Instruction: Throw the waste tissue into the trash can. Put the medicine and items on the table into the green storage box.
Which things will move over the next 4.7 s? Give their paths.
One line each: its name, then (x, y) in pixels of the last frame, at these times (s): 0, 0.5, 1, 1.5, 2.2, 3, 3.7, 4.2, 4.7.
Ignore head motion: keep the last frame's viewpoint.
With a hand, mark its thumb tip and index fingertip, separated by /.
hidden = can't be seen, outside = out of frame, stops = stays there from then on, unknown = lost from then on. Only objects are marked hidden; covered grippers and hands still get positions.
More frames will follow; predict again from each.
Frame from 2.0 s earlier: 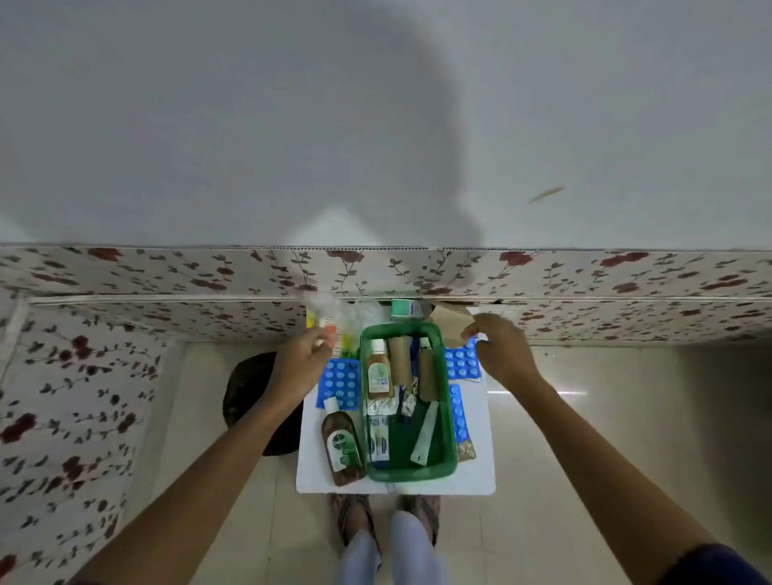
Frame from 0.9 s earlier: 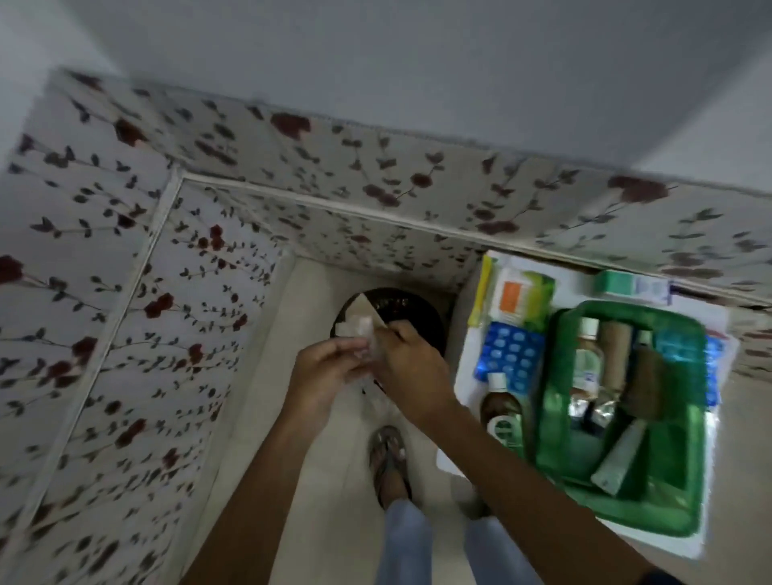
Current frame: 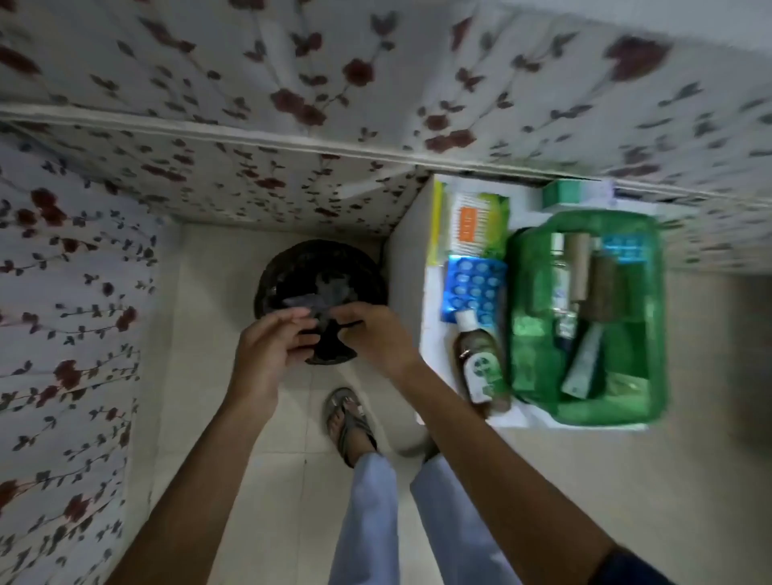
large brown Dettol bottle: (481, 365) (480, 370) (469, 364) (504, 335) (545, 305) (586, 359) (597, 353) (583, 365) (620, 369)
narrow blue pill strip: hidden hidden (642, 337) (712, 325) (597, 391) (757, 409) stops
blue pill pack with white packets: (627, 246) (627, 246) (627, 246) (627, 246) (627, 246) (627, 246) (657, 264) (667, 265) (666, 263)
left hand: (301, 321)/(312, 310) (489, 370)/(442, 348) (497, 375)/(470, 368) (530, 342)/(509, 323) (558, 311)/(553, 290) (597, 366)/(567, 346) (588, 353)/(576, 339) (582, 362)/(569, 347) (623, 316)/(605, 320)
right hand: (349, 332)/(333, 316) (721, 333)/(717, 315) (631, 359)/(647, 345) (689, 350)/(690, 347) (599, 367)/(565, 352) (700, 282)/(686, 260) (709, 280)/(689, 269) (696, 280)/(679, 269) (668, 271)/(675, 267)

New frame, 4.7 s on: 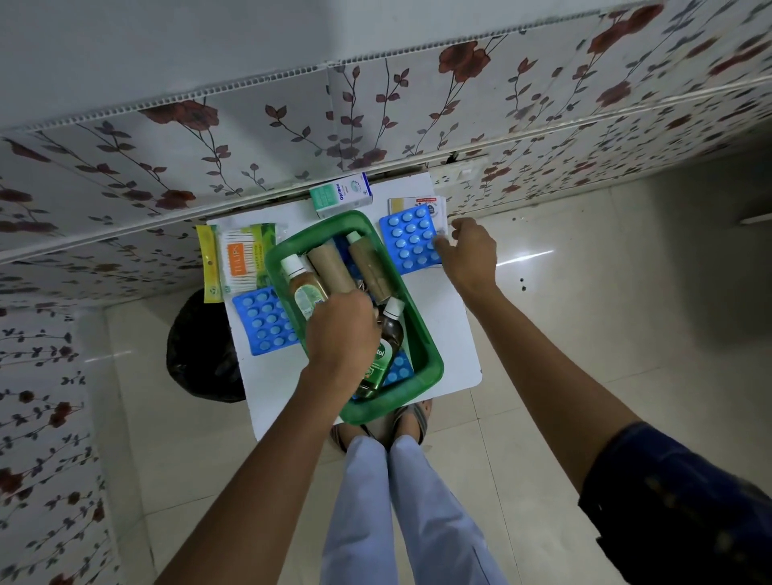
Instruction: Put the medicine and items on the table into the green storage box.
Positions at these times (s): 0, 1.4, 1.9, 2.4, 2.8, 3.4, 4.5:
large brown Dettol bottle: (384, 347) (363, 379) hidden hidden hidden hidden hidden
blue pill pack with white packets: (411, 235) (323, 329) (294, 326) stops
blue pill blister pack: (265, 320) (217, 325) (365, 341) (388, 355) (363, 363) stops
yellow-green cotton swab packet: (236, 259) (236, 259) (236, 259) (236, 259) (236, 259) (235, 261) (304, 292)
small green and white medicine carton: (340, 194) (340, 194) (340, 194) (340, 194) (340, 194) (384, 189) (370, 359)
left hand: (366, 302)/(363, 307) (211, 319)/(216, 317) (359, 336)/(353, 326) (355, 345)/(354, 313) (248, 280)/(256, 253) (195, 286)/(210, 284) (317, 316)/(284, 276)
right hand: (436, 235)/(454, 226) (364, 326)/(365, 286) (419, 267)/(401, 258) (417, 281)/(401, 276) (378, 196)/(369, 172) (388, 209)/(407, 173) (369, 263)/(357, 228)

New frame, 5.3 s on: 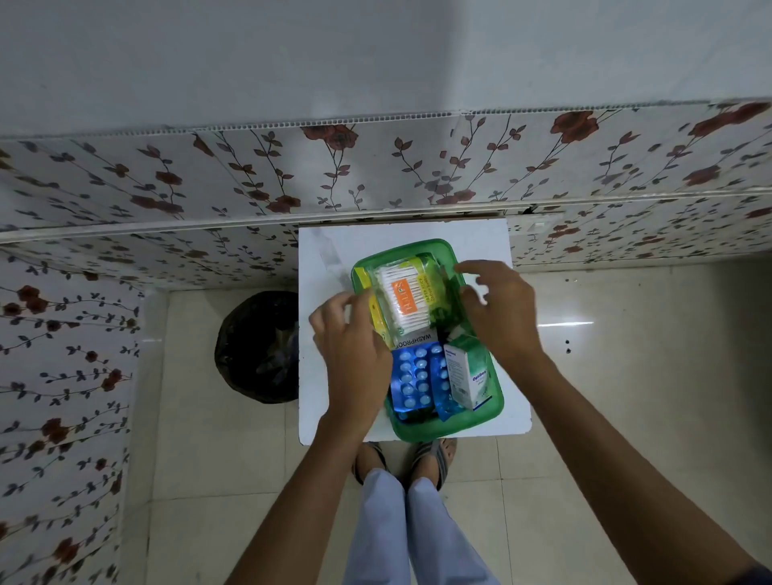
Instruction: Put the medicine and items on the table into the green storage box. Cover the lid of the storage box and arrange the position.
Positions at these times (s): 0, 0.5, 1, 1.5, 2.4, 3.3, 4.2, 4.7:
green plastic storage box: (426, 339) (407, 335) (374, 318) (410, 323) (392, 325) (412, 325) (415, 322) (416, 334)
green lid with yellow label: hidden hidden (477, 300) (428, 307) (393, 319) (411, 319) (413, 316) (415, 328)
left hand: (363, 329)/(366, 291) (350, 341)/(355, 338) (321, 321)/(331, 310) (345, 308)/(341, 293) (356, 305)/(359, 297) (407, 379)/(385, 346) (376, 264)/(368, 267) (375, 336)/(369, 303)
right hand: (469, 285)/(456, 264) (466, 338)/(469, 325) (510, 293)/(507, 297) (403, 343)/(423, 308) (386, 353)/(424, 272) (435, 374)/(458, 330) (438, 247)/(450, 241) (456, 336)/(466, 327)

